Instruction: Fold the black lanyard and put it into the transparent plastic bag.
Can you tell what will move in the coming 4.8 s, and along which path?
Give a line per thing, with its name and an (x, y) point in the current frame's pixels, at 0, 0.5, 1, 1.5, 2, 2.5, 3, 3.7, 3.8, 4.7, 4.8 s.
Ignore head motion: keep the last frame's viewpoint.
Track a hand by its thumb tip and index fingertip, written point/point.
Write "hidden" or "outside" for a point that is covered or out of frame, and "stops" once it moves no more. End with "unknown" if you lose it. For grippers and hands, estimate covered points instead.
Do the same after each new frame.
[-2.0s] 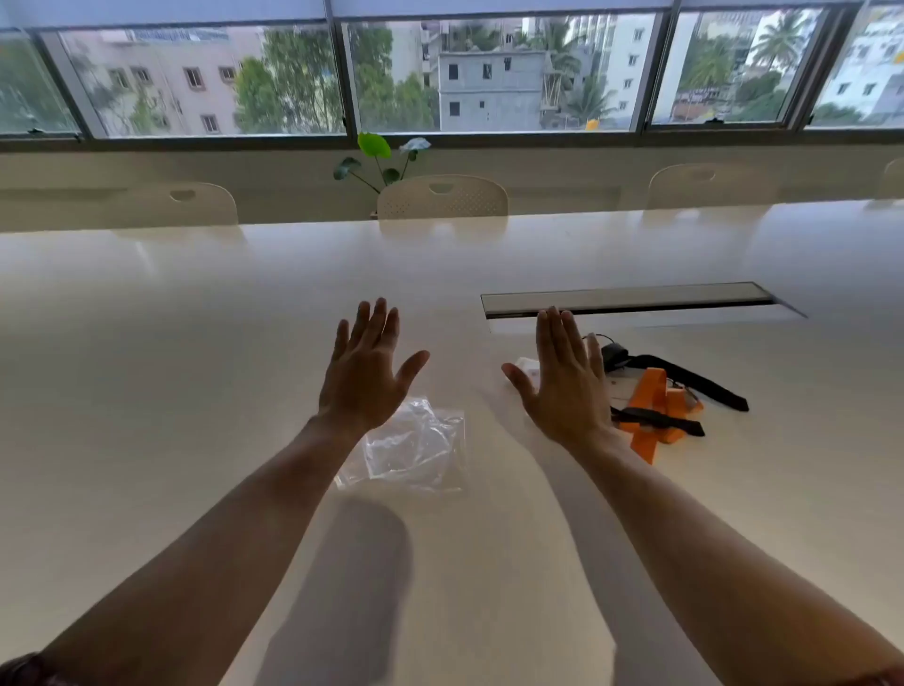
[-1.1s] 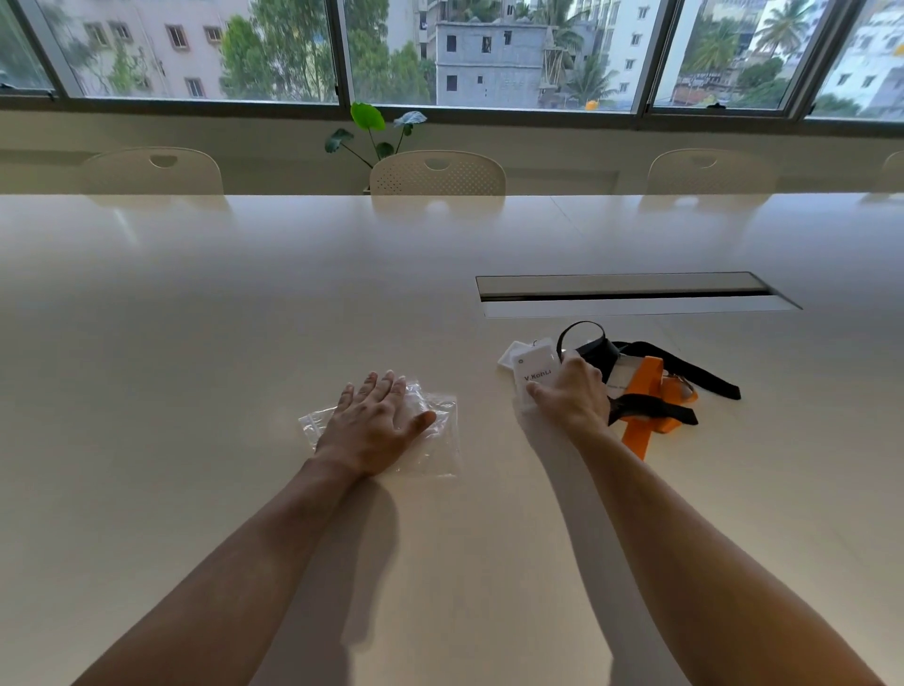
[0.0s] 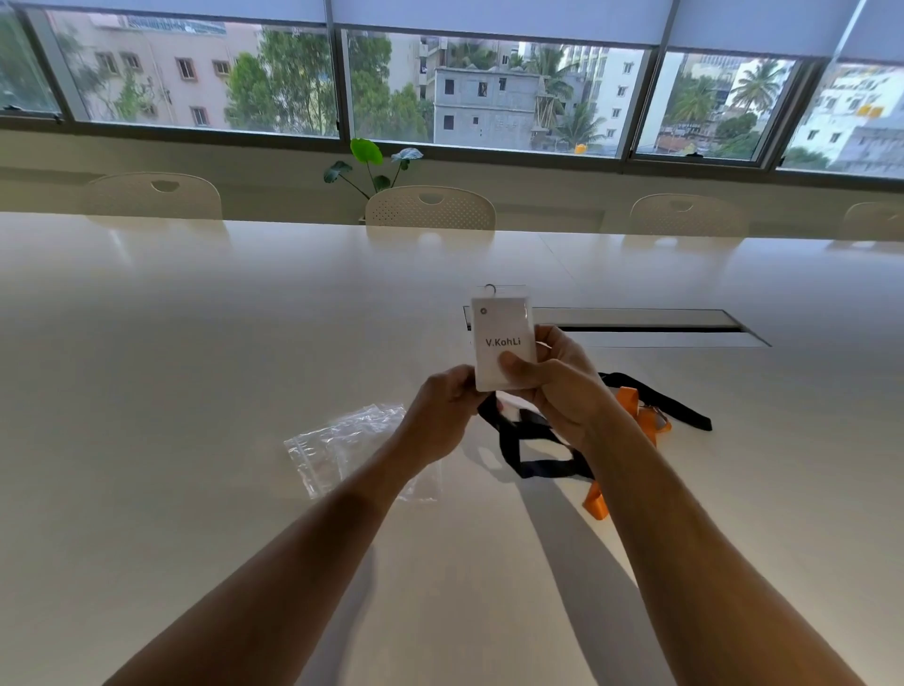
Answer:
ID badge with black lanyard: (503, 344) (520, 295) (532, 264) (543, 285) (538, 306) (464, 391) (461, 414) (481, 361) (487, 353) (483, 372) (480, 379)
left hand: (489, 379)/(497, 379) (520, 369)/(523, 376) (526, 357)/(527, 366) (528, 406)/(515, 415) (502, 399)/(499, 408) (433, 317)/(437, 313) (414, 344)/(426, 326) (450, 389)/(454, 362) (462, 399)/(451, 368) (478, 430)/(477, 452) (476, 420)/(478, 445)
right hand: (500, 365)/(510, 334) (517, 314)/(528, 293) (531, 281)/(537, 265) (543, 302)/(551, 283) (538, 320)/(547, 307) (472, 413)/(476, 398) (476, 437)/(473, 420) (484, 386)/(485, 371) (489, 382)/(493, 365) (487, 392)/(495, 393) (483, 400)/(492, 403)

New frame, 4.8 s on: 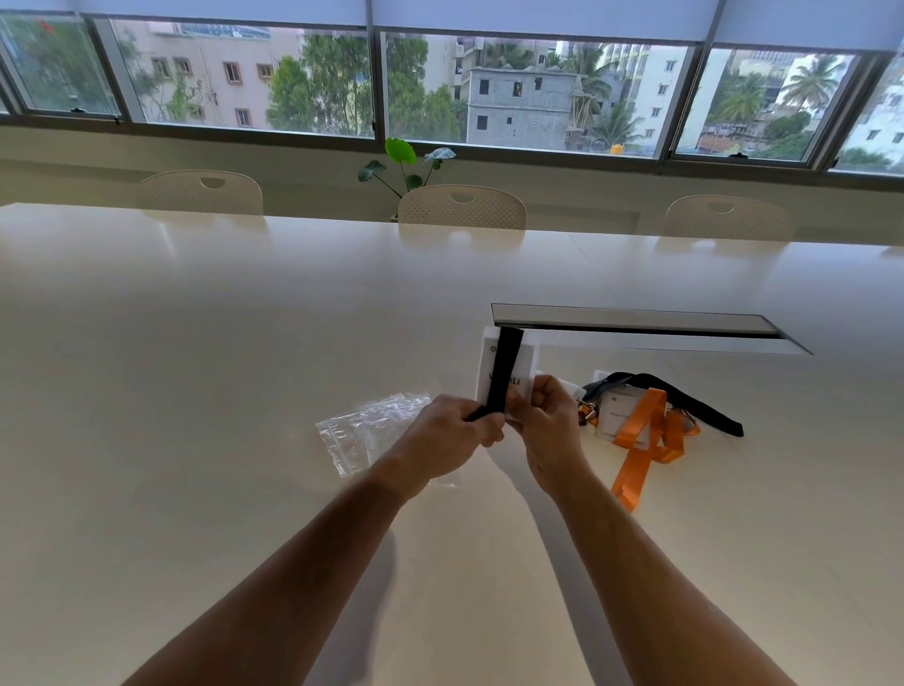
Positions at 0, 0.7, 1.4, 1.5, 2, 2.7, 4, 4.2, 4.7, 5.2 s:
ID badge with black lanyard: (506, 371) (479, 394) (481, 420) (487, 423) (487, 425) (490, 421) (489, 446) stops
transparent plastic bag: (374, 433) (374, 433) (374, 433) (374, 433) (374, 433) (390, 423) (436, 366) (446, 373) (450, 366) (448, 375)
left hand: (500, 410)/(502, 435) (482, 398)/(481, 379) (474, 426)/(471, 398) (448, 423)/(447, 401) (424, 437)/(410, 400) (391, 402)/(389, 396) (446, 380)/(431, 378) (443, 379)/(431, 381) (439, 375)/(435, 382) (444, 377)/(441, 378)
right hand: (508, 393)/(517, 395) (504, 401)/(498, 374) (495, 417)/(500, 403) (499, 418)/(508, 400) (496, 420)/(503, 407) (501, 409)/(517, 392) (448, 371)/(436, 377) (448, 373)/(443, 379) (456, 378)/(451, 384) (460, 383)/(456, 386)

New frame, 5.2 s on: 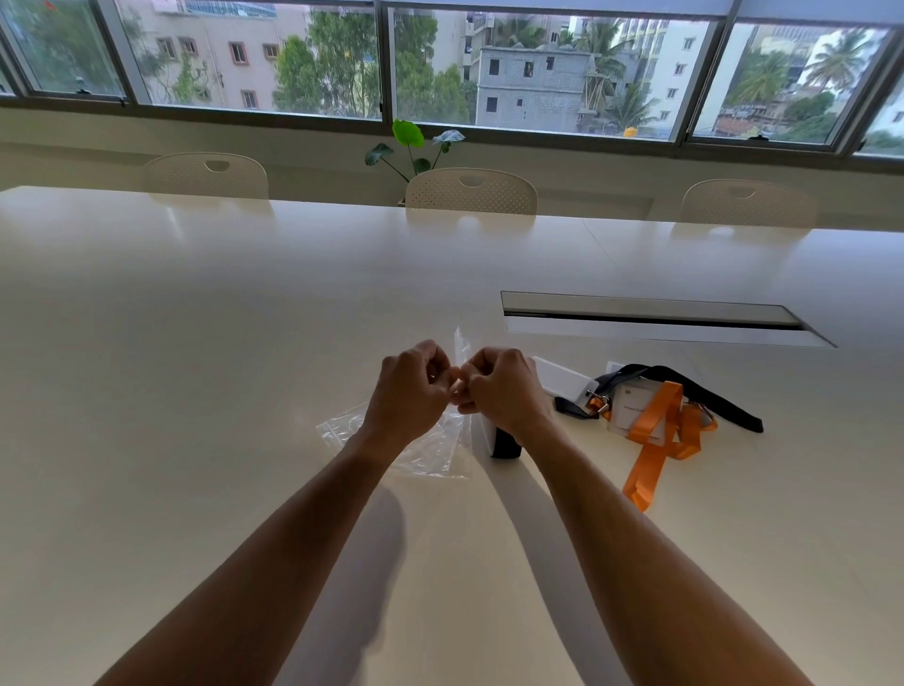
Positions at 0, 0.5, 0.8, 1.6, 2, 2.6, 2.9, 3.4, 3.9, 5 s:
ID badge with black lanyard: (501, 438) (501, 438) (501, 438) (501, 438) (501, 438) (501, 438) (501, 438) (497, 409) (506, 406) (509, 345)
transparent plastic bag: (459, 371) (459, 373) (460, 371) (465, 380) (458, 383) (449, 394) (442, 391) (437, 378) (447, 380) (458, 390)
left hand: (453, 368)/(449, 369) (455, 353)/(452, 374) (443, 335)/(442, 353) (460, 350)/(449, 362) (464, 398)/(468, 334) (469, 427)/(466, 341) (463, 426)/(457, 339) (459, 427)/(454, 341) (462, 427)/(456, 342) (503, 417)/(477, 353)
right hand: (469, 374)/(464, 377) (477, 357)/(465, 370) (475, 359)/(468, 375) (457, 383)/(467, 342) (455, 399)/(476, 342) (495, 379)/(501, 344) (511, 416)/(520, 367) (500, 413)/(492, 375) (512, 402)/(520, 382) (520, 352)/(545, 350)

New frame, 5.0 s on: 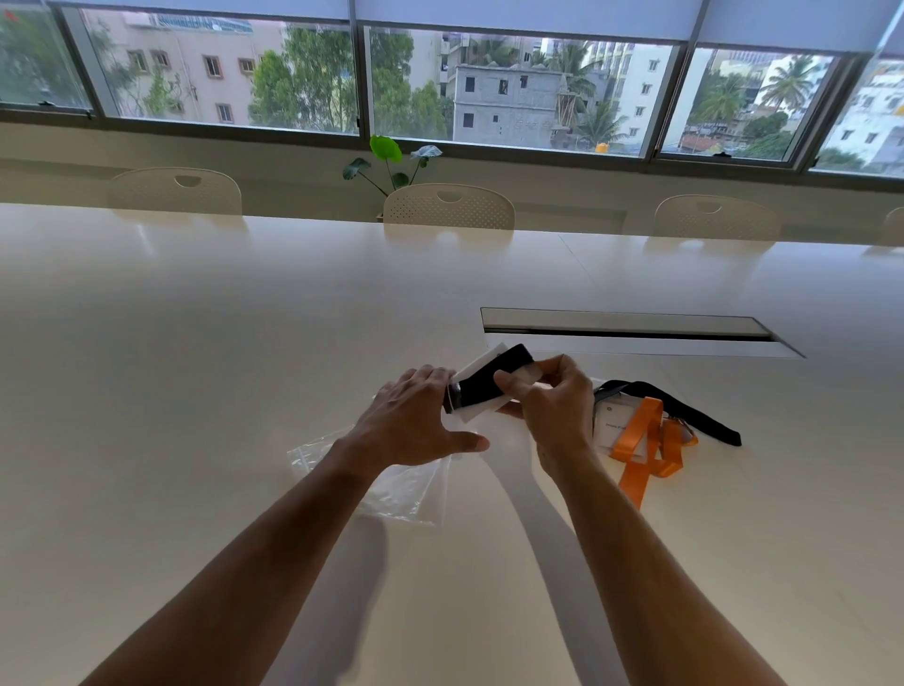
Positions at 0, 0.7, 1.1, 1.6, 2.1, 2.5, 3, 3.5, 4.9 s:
ID badge with black lanyard: (487, 382) (476, 393) (477, 431) (485, 453) (506, 440) (512, 439) (500, 477) (498, 497) (536, 459)
transparent plastic bag: (435, 429) (445, 429) (450, 430) (448, 440) (461, 429) (472, 425) (470, 420) (475, 415) (489, 411)
left hand: (485, 442)/(457, 375) (485, 428)/(466, 362) (490, 427)/(466, 354) (493, 423)/(465, 354) (492, 400)/(459, 350) (473, 393)/(457, 360) (467, 388)/(453, 366) (465, 412)/(449, 407) (449, 365)/(452, 371)
right hand: (500, 375)/(526, 371) (486, 388)/(505, 363) (480, 400)/(493, 386) (478, 391)/(484, 391) (484, 393)/(486, 378) (505, 383)/(495, 390) (490, 395)/(486, 394) (503, 391)/(492, 393) (522, 369)/(510, 371)

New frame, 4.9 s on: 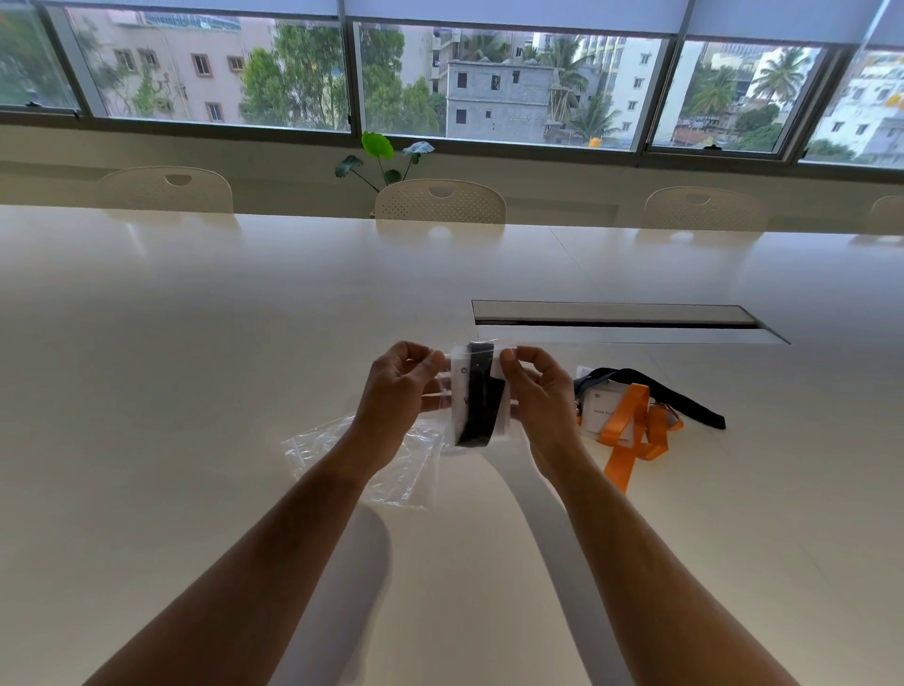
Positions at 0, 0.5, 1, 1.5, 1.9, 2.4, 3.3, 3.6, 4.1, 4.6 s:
ID badge with black lanyard: (479, 396) (476, 393) (475, 398) (466, 402) (473, 412) (469, 413) (465, 411) (459, 406) (434, 408) (377, 415)
transparent plastic bag: (477, 397) (476, 395) (475, 399) (466, 403) (473, 413) (470, 414) (466, 413) (459, 407) (434, 408) (379, 416)
left hand: (437, 353)/(440, 359) (438, 350)/(440, 358) (454, 353)/(453, 354) (445, 354)/(444, 356) (454, 358)/(450, 362) (438, 365)/(445, 366) (421, 370)/(428, 368) (416, 364)/(421, 369) (395, 356)/(395, 367) (339, 357)/(342, 363)
right hand: (509, 356)/(497, 359) (509, 355)/(502, 365) (506, 362)/(505, 367) (498, 359)/(495, 370) (477, 370)/(479, 372) (498, 371)/(479, 375) (493, 372)/(500, 374) (493, 366)/(489, 369) (468, 365)/(466, 372) (430, 378)/(422, 380)

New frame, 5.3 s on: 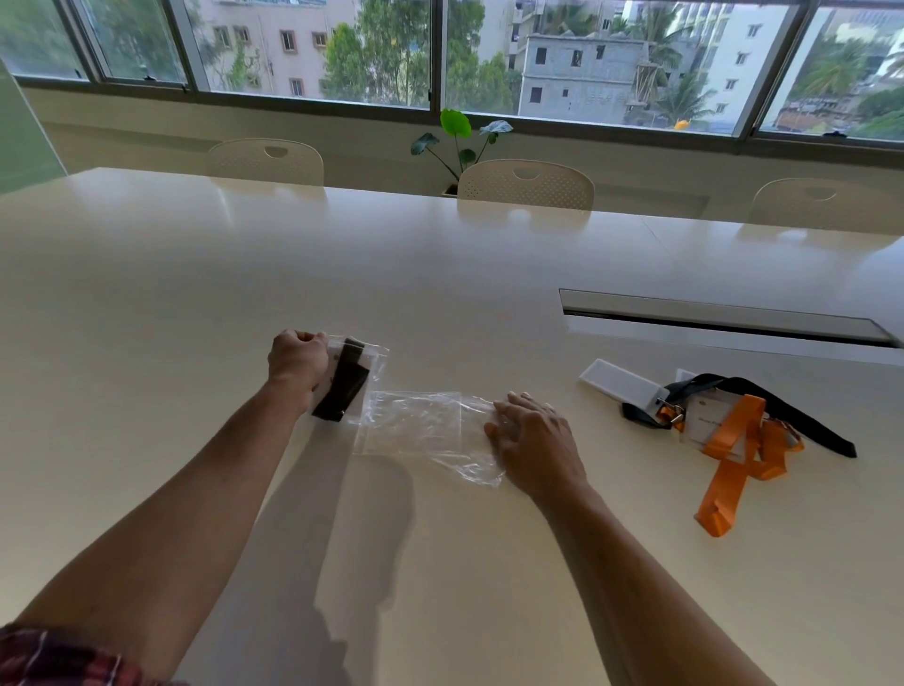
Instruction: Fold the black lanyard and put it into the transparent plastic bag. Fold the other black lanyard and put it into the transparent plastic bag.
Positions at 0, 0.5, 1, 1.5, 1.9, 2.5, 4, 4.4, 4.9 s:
transparent plastic bag: (412, 423) (412, 423) (435, 421) (449, 408) (469, 368) (522, 402) (552, 418) stops
ID badge with black lanyard: (621, 385) (621, 385) (621, 385) (621, 385) (621, 385) (627, 385) (638, 339) (613, 317) (612, 306)
left hand: (321, 332)/(318, 343) (349, 345)/(338, 333) (431, 395)/(439, 376) (448, 362)/(439, 358) (452, 342)/(445, 336) (510, 376)/(490, 358) (627, 333)/(635, 317) (584, 308)/(579, 309) (587, 298)/(584, 301)
right hand: (489, 423)/(496, 399) (493, 420)/(496, 398) (493, 421)/(500, 399) (496, 417)/(494, 426) (503, 405)/(494, 409) (645, 408)/(648, 400) (668, 276)/(673, 259) (645, 266)/(665, 267) (632, 308)/(631, 332)

